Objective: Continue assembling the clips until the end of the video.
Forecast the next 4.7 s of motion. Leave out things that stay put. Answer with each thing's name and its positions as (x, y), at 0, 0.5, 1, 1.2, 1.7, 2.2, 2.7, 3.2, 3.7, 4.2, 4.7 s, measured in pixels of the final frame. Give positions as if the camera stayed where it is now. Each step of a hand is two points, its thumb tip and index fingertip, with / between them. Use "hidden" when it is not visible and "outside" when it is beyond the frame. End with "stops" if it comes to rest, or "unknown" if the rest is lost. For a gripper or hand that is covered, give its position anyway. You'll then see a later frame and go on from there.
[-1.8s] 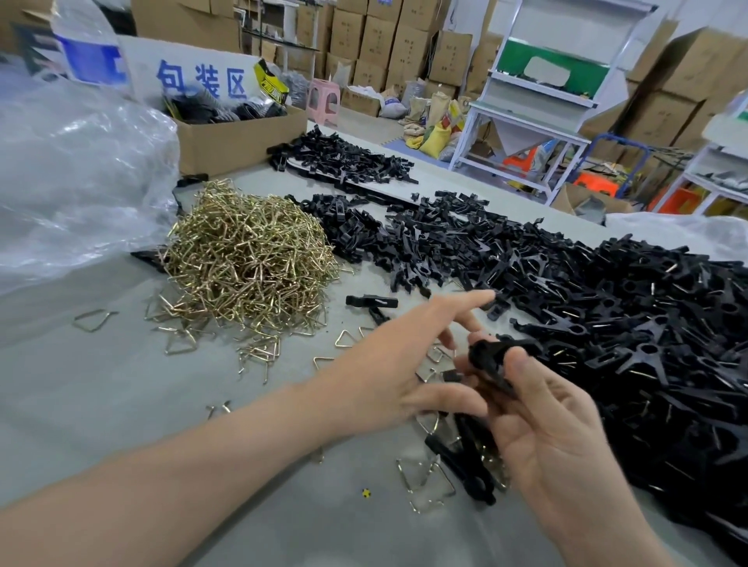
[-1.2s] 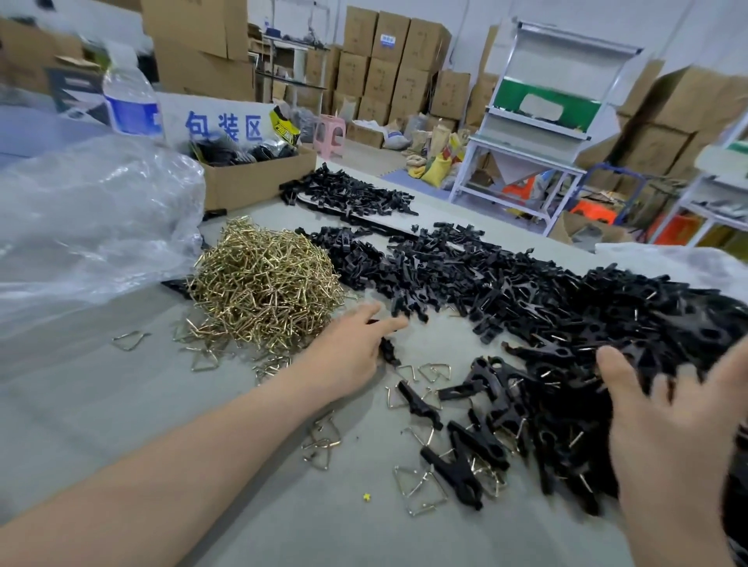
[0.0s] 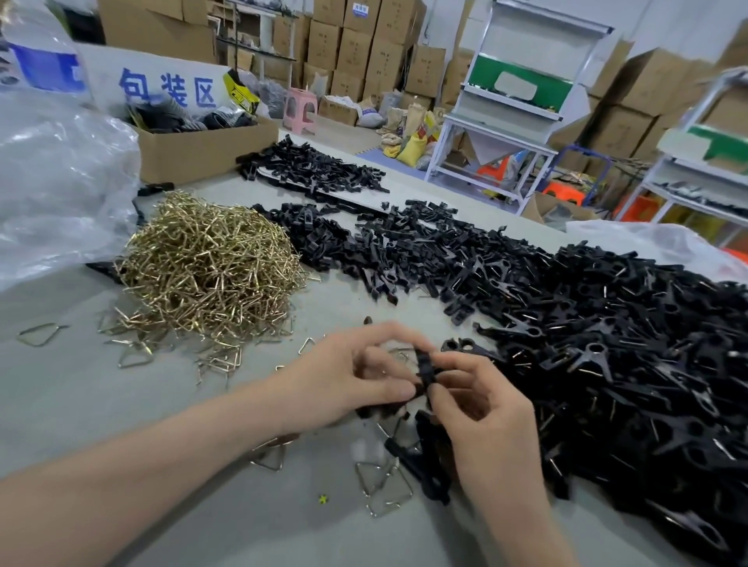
black plastic clip half: (403, 386) (396, 346) (411, 357) (403, 368) (408, 370) (407, 375) (407, 376) (412, 361) (341, 324) (344, 330) (360, 331)
black plastic clip half: (425, 368) (427, 361) (454, 357) (422, 365) (422, 365) (423, 362) (422, 363) hidden hidden hidden hidden
left hand: (417, 393)/(433, 356) (381, 344)/(392, 347) (403, 346)/(419, 361) (406, 348)/(418, 368) (404, 384)/(418, 369) (406, 378)/(416, 373) (408, 379)/(421, 368) (406, 365)/(418, 350) (341, 326)/(351, 311) (348, 339)/(356, 319) (354, 341)/(363, 327)
right hand: (427, 388)/(425, 364) (443, 373)/(427, 358) (442, 368)/(464, 362) (412, 386)/(419, 358) (422, 379)/(425, 375) (426, 376)/(428, 376) (428, 374)/(424, 362) (438, 386)/(411, 342) (407, 398)/(382, 359) (399, 395)/(382, 366) (400, 397)/(382, 375)

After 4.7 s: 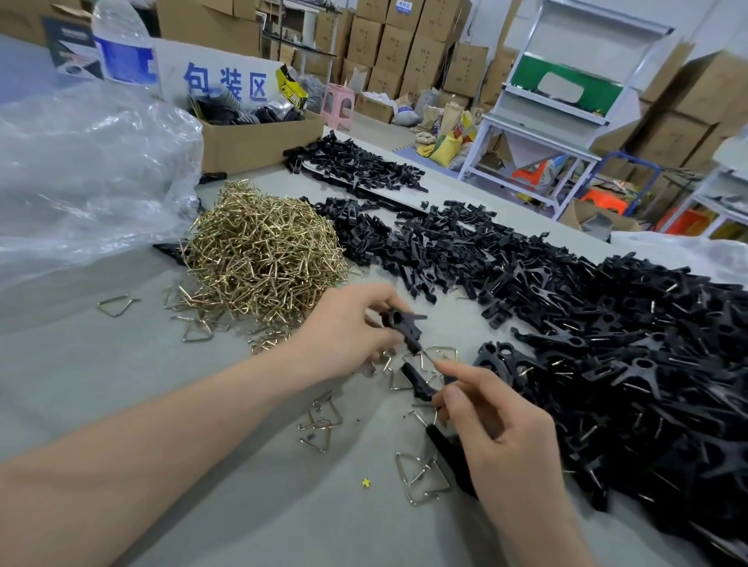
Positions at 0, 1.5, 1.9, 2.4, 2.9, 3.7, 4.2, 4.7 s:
black plastic clip half: (404, 326) (448, 343) (459, 353) (458, 361) (462, 357) (471, 360) (481, 356) (550, 346)
brass wire spring: (431, 365) (484, 364) (484, 358) (477, 364) hidden hidden hidden hidden
left hand: (396, 335)/(407, 323) (444, 364)/(459, 332) (446, 374)/(468, 343) (450, 382)/(473, 351) (459, 382)/(480, 355) (471, 386)/(494, 351) (477, 399)/(488, 282) (334, 257)/(332, 214)
right hand: (443, 393)/(429, 370) (496, 354)/(506, 347) (497, 360)/(503, 335) (486, 370)/(488, 358) (495, 362)/(464, 343) (530, 370)/(448, 349) (526, 356)/(446, 346) (527, 345)/(550, 319)

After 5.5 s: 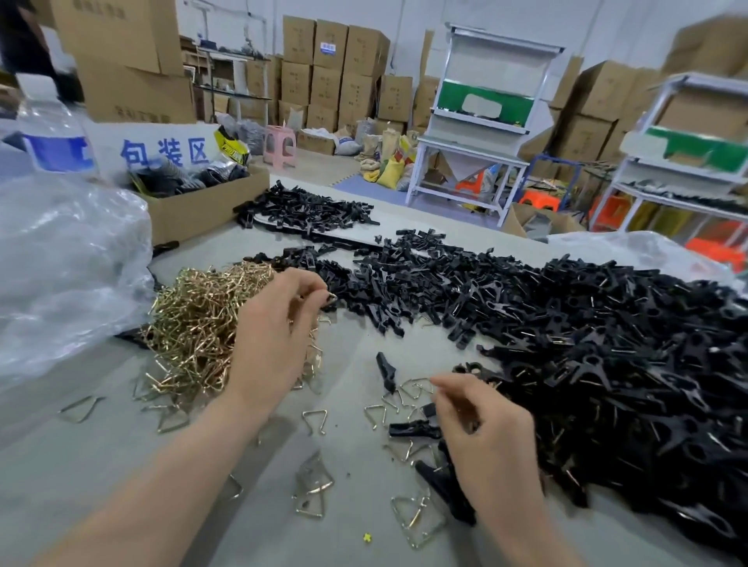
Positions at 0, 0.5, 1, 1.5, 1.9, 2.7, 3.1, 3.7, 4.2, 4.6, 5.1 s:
black plastic clip half: hidden hidden (333, 330) (390, 355) (397, 362) (398, 359) (395, 360) (410, 352) (412, 355) (405, 345) (401, 361)
black plastic clip half: hidden hidden (409, 335) (433, 337) (415, 347) (406, 350) (401, 351) hidden hidden hidden hidden
brass wire spring: (327, 298) (340, 318) (352, 337) (363, 355) (369, 359) hidden hidden (402, 391) (430, 368) (451, 352) (456, 341)
left hand: (328, 296)/(333, 289) (324, 308)/(341, 315) (360, 318)/(359, 330) (395, 350)/(402, 355) (404, 359)/(413, 366) (395, 350)/(407, 362) (402, 346)/(410, 356) (417, 375)/(417, 357) (417, 373)/(422, 359) (409, 366)/(411, 345) (406, 383)/(414, 355)
right hand: (436, 396)/(426, 379) (419, 317)/(403, 319) (393, 326)/(395, 329) (422, 354)/(434, 343) (422, 356)/(422, 351) (410, 363)/(404, 347) (403, 370)/(401, 355) (408, 366)/(391, 353) (407, 369)/(397, 349) (447, 364)/(441, 340) (445, 351)/(444, 344)

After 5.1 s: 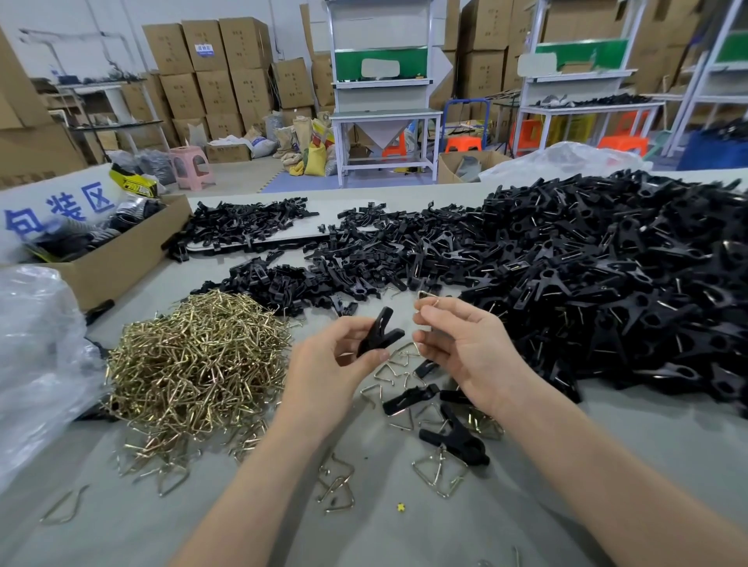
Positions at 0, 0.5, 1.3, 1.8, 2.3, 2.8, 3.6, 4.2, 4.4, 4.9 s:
black plastic clip half: (379, 336) (381, 339) (382, 341) (382, 339) (387, 338) (396, 332) (398, 321) (464, 298) hidden hidden
brass wire spring: (423, 299) (407, 313) (398, 330) (395, 331) hidden hidden hidden hidden hidden hidden
left hand: (390, 354)/(389, 326) (391, 356)/(395, 331) (392, 358)/(388, 326) (394, 357)/(394, 331) (398, 354)/(400, 324) (400, 349)/(401, 321) (321, 329)/(309, 294) (298, 352)/(309, 346) (297, 349)/(311, 325) (336, 346)/(351, 347)
right hand: (416, 312)/(413, 305) (409, 308)/(400, 319) (399, 326)/(394, 331) (396, 325)/(388, 333) (404, 328)/(393, 341) (404, 322)/(366, 341) (400, 311)/(373, 323) (449, 311)/(463, 257) (466, 313)/(487, 245) (396, 360)/(401, 360)

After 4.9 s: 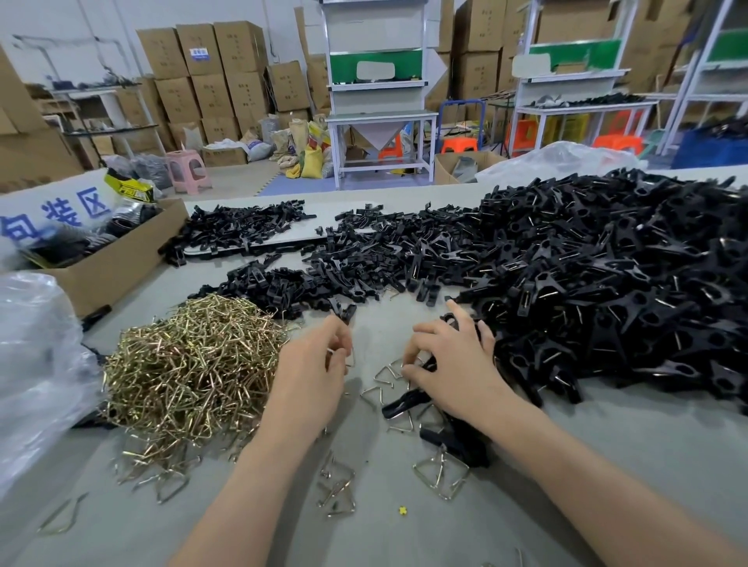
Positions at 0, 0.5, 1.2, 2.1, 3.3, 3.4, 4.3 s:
black plastic clip half: (344, 312) (343, 316) hidden (375, 345) (390, 353) (392, 354) (399, 352)
black plastic clip half: hidden hidden hidden (407, 344) (412, 328) (405, 329) (403, 339)
brass wire spring: (342, 357) (333, 349) (329, 353) hidden hidden hidden (386, 394)
left hand: (336, 349)/(350, 350) (329, 337)/(345, 329) (319, 347)/(347, 342) (389, 340)/(407, 345) (392, 347)/(412, 361) (397, 348)/(416, 357) (401, 349)/(422, 353)
right hand: (395, 362)/(401, 362) (345, 325)/(346, 292) (337, 313)/(351, 290) (403, 365)/(388, 315) (413, 339)/(403, 314) (413, 341)/(402, 318) (411, 342)/(401, 335)

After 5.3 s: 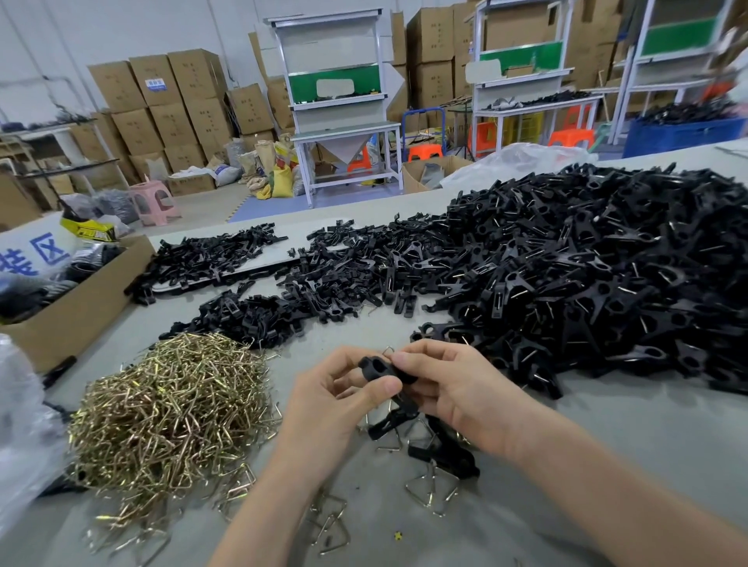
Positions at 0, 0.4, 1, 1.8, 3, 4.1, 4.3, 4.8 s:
black plastic clip half: (383, 375) (392, 381) (383, 360) (382, 358) (395, 361) hidden hidden hidden
brass wire spring: (389, 353) (396, 352) (419, 333) (404, 349) hidden hidden hidden hidden
left hand: (402, 388)/(395, 367) (405, 390)/(401, 370) (392, 380)/(377, 353) (387, 387)/(375, 363) (407, 394)/(395, 332) (207, 375)/(214, 324) (193, 376)/(201, 322) (172, 362)/(176, 327)
right hand: (388, 361)/(389, 365) (399, 356)/(392, 351) (410, 334)/(412, 353) (399, 344)/(401, 365) (389, 354)/(368, 354) (430, 337)/(424, 306) (418, 344)/(407, 325) (263, 336)/(257, 317)

